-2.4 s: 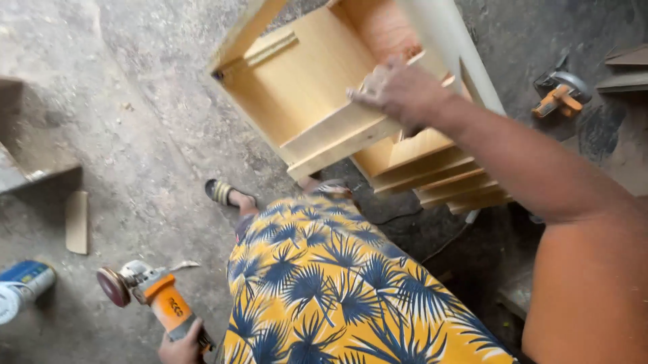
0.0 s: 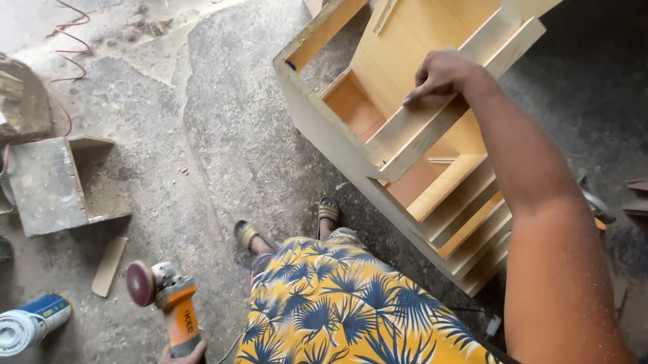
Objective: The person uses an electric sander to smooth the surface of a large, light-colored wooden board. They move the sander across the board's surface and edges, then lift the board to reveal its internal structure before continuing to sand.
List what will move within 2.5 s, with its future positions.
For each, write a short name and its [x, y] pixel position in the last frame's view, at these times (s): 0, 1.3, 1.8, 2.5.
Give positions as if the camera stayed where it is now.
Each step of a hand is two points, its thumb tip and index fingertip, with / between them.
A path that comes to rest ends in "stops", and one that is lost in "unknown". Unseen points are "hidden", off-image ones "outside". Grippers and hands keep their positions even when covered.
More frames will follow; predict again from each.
orange electric disc sander: [174, 300] [328, 133] [329, 169] [465, 213]
light wooden cabinet with shelves: [415, 136] [410, 113] stops
left hand: [208, 340]/[191, 344] [320, 192]/[310, 175] [260, 219]/[293, 184] [361, 249]/[396, 221]
right hand: [403, 105]/[428, 97] [300, 156]/[316, 129] [297, 171]/[324, 161] [428, 198]/[456, 195]

